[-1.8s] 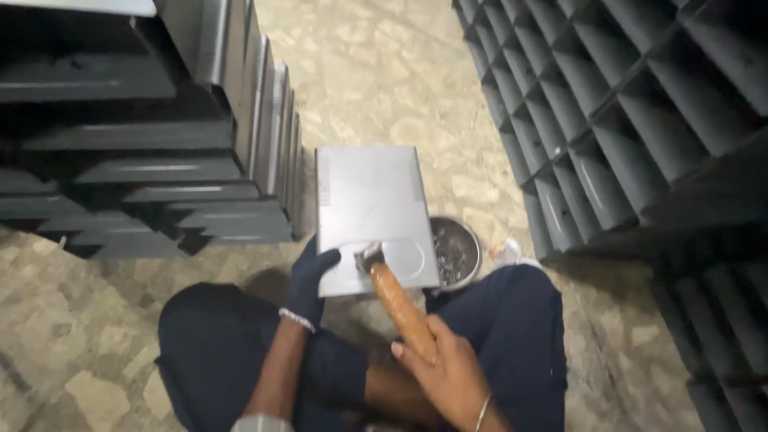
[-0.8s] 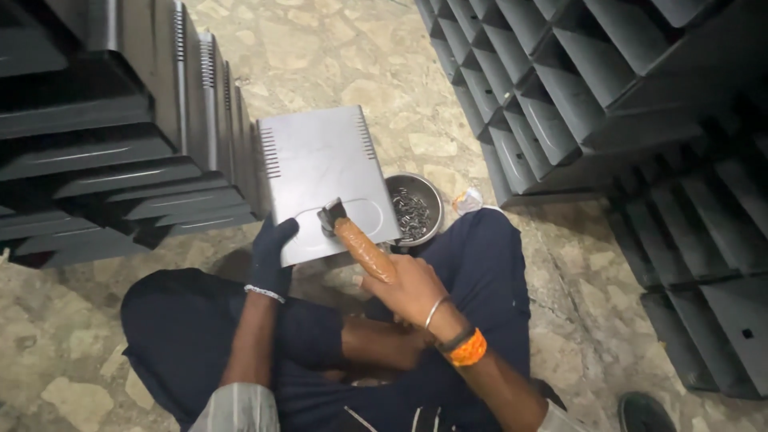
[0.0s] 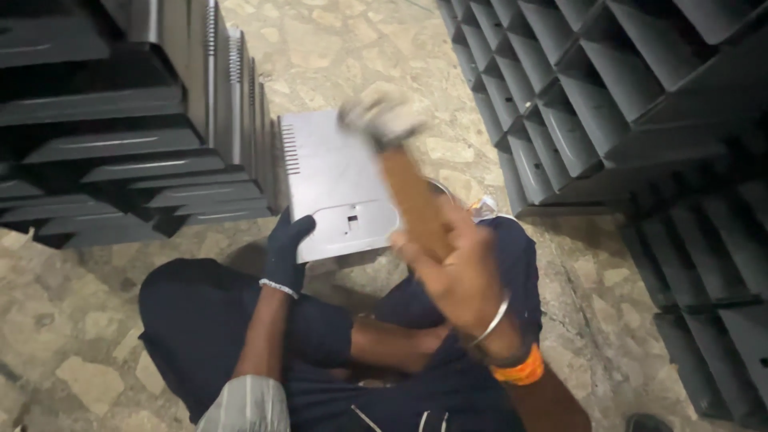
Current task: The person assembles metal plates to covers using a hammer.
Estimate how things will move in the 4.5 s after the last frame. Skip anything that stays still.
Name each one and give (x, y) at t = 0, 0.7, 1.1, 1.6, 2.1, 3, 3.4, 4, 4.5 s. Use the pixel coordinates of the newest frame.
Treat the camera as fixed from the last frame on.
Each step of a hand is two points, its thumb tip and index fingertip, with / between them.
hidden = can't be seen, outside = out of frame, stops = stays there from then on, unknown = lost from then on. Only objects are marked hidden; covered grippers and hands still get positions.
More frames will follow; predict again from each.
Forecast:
wooden-handled hammer: (408, 192) (382, 250) (437, 174) (449, 163) (452, 210) stops
gray vented metal cover with plate: (338, 182) (339, 181) (343, 180) (340, 179) (347, 184) (356, 167) outside outside outside
left hand: (308, 221)/(309, 201) (310, 219)/(306, 196) (312, 220)/(308, 196) (313, 223)/(308, 197) (314, 223)/(309, 198) (318, 206)/(320, 177) (344, 140)/(319, 65) outside outside
right hand: (387, 249)/(403, 228) (388, 260)/(396, 249) (400, 212)/(413, 195) (408, 209)/(422, 201) (428, 196)/(435, 207) (404, 194)/(405, 183) (438, 60)/(420, 43) outside outside

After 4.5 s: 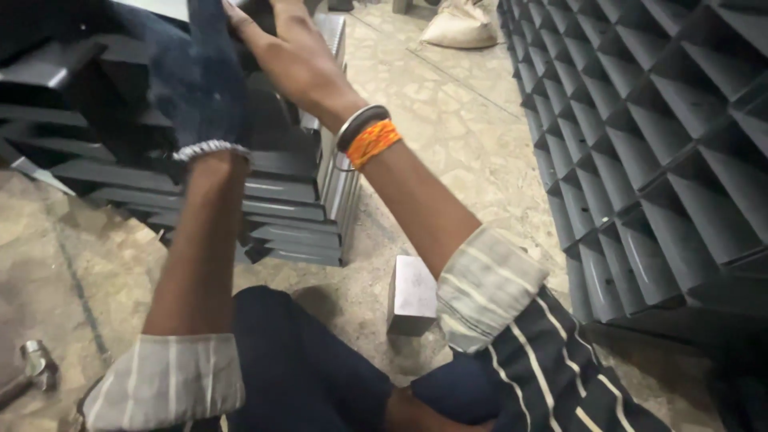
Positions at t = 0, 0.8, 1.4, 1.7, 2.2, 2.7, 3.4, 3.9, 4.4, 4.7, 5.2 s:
gray vented metal cover with plate: (198, 24) (197, 75) stops
small metal rivet: hidden hidden hidden hidden hidden hidden hidden (473, 321) (409, 336) (392, 342) (401, 334)
left hand: (242, 24)/(244, 31) (342, 200)/(335, 192) (376, 333)/(386, 301) (391, 345)/(385, 294) (408, 365)/(403, 300) (400, 359)/(384, 292) (402, 365)/(384, 294) (399, 359)/(385, 294) (399, 360)/(383, 297) (399, 366)/(383, 300) (388, 338)/(388, 298)
right hand: (233, 11)/outside (419, 150)/(421, 135) (463, 334)/(471, 316) (466, 338)/(470, 317) (479, 330)/(483, 300) (488, 323)/(485, 314) (476, 323)/(476, 318) (477, 326)/(473, 319) (420, 344)/(407, 340) (400, 356)/(390, 345) (418, 352)/(400, 338)

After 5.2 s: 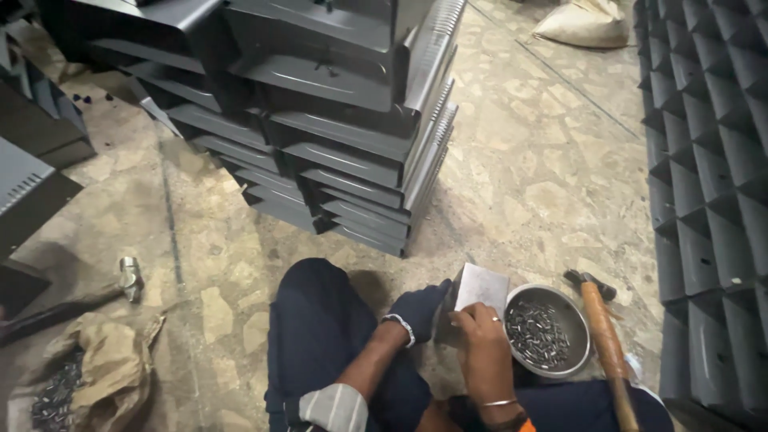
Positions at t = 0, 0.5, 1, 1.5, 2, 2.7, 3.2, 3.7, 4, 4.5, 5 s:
small metal rivet: hidden hidden hidden (496, 316) (482, 295) (479, 298) (479, 298) (473, 301) stops
left hand: (436, 316)/(444, 278) (441, 319)/(445, 279) (433, 328)/(441, 282) (416, 313)/(433, 278) (439, 328)/(442, 281) (446, 340)/(462, 277) (448, 341)/(448, 274) (446, 343)/(441, 277) (439, 321)/(440, 279) (427, 310)/(443, 291) (436, 269)/(432, 247)
right hand: (469, 335)/(454, 317) (468, 330)/(456, 314) (465, 322)/(468, 297) (501, 324)/(500, 317) (484, 300)/(490, 282) (458, 346)/(502, 278) (504, 334)/(510, 284) (475, 305)/(479, 301) (472, 305)/(479, 296) (534, 318)/(545, 306) outside

